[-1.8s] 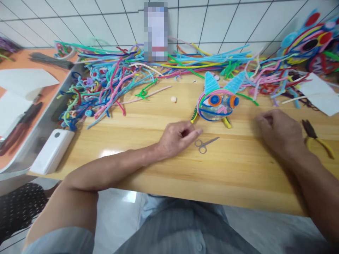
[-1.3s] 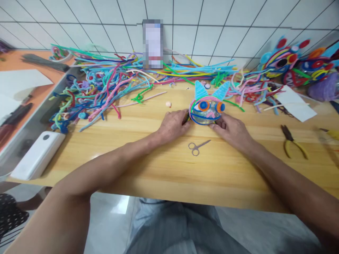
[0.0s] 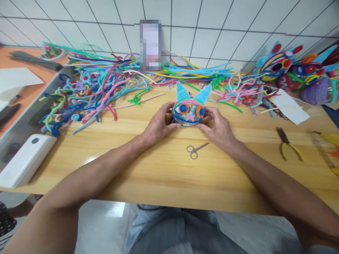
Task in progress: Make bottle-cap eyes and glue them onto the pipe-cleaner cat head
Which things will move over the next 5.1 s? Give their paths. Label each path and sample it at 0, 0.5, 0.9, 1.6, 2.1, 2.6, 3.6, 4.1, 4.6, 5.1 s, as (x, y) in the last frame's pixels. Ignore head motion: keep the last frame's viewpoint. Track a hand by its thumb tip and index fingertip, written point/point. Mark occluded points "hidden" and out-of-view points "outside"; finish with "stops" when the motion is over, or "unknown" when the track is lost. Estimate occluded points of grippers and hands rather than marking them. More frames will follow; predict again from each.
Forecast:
left hand: (182, 126)/(176, 105) (182, 127)/(176, 109) (182, 128)/(178, 106) (178, 124)/(171, 107) (174, 115)/(166, 120) (172, 112)/(166, 119) (169, 109)/(168, 121) (173, 112)/(169, 122) (185, 125)/(177, 100) (186, 124)/(178, 103)
right hand: (196, 124)/(200, 110) (195, 125)/(199, 106) (196, 124)/(199, 105) (218, 108)/(218, 104) (210, 115)/(214, 111) (224, 112)/(227, 107) (202, 119)/(207, 111) (199, 111)/(203, 113) (204, 110)/(206, 115) (241, 109)/(242, 107)

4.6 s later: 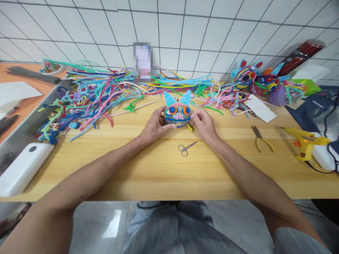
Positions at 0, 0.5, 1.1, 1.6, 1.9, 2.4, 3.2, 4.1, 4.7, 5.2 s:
left hand: (176, 127)/(167, 106) (176, 126)/(168, 108) (174, 127)/(167, 109) (174, 127)/(167, 110) (174, 127)/(167, 110) (174, 128)/(167, 110) (169, 119)/(161, 105) (160, 124)/(158, 116) (161, 124)/(158, 118) (163, 127)/(160, 128)
right hand: (190, 113)/(193, 118) (219, 112)/(221, 110) (216, 116)/(217, 116) (216, 113)/(216, 115) (218, 117)/(217, 116) (216, 116)/(215, 117) (199, 120)/(196, 121) (201, 121)/(196, 119) (207, 123)/(207, 124) (193, 138)/(194, 140)

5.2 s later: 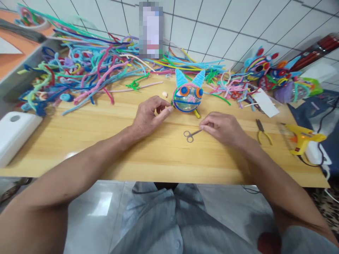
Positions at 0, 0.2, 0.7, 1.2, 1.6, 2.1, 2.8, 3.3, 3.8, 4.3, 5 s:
left hand: (173, 108)/(169, 110) (173, 109)/(169, 111) (171, 109)/(169, 112) (170, 109)/(168, 112) (171, 109)/(169, 113) (171, 111)/(169, 113) (171, 111)/(168, 113) (167, 107)/(166, 110) (163, 103)/(162, 107) (162, 102)/(161, 106) (164, 103)/(163, 104)
right hand: (201, 124)/(201, 127) (192, 128)/(191, 131) (215, 115)/(216, 111) (201, 109)/(197, 107) (215, 101)/(214, 104) (212, 108)/(209, 108) (218, 118)/(215, 119) (255, 80)/(261, 84) unknown

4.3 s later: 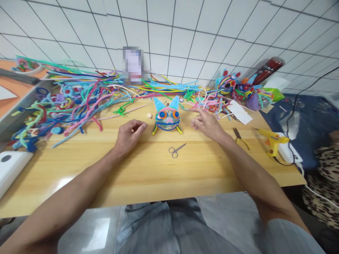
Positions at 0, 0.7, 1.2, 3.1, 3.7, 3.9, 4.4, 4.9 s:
left hand: (145, 126)/(146, 128) (147, 126)/(147, 126) (153, 131)/(152, 122) unknown
right hand: (194, 121)/(189, 114) (202, 114)/(200, 110) (185, 119)/(184, 120) (226, 141)/(223, 136) (202, 129)/(199, 123) (179, 150)/(175, 138) (173, 163)/(169, 155) (181, 155)/(182, 157)

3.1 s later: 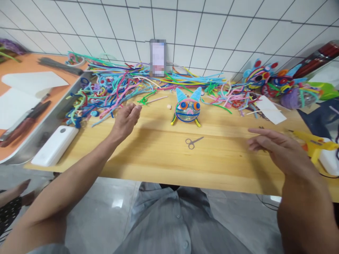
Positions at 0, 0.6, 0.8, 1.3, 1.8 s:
right hand: (251, 137)/(248, 132) (225, 121)/(221, 116) (199, 139)/(195, 128) (192, 151)/(189, 142) (201, 144)/(201, 147)

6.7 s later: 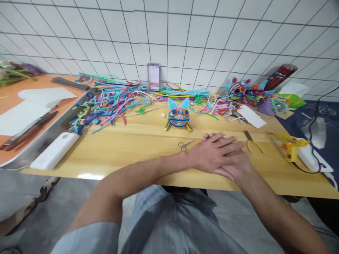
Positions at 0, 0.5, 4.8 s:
left hand: (239, 179)/(244, 163) (178, 132)/(177, 128) unknown
right hand: (217, 133)/(212, 142) (201, 130)/(201, 136) unknown

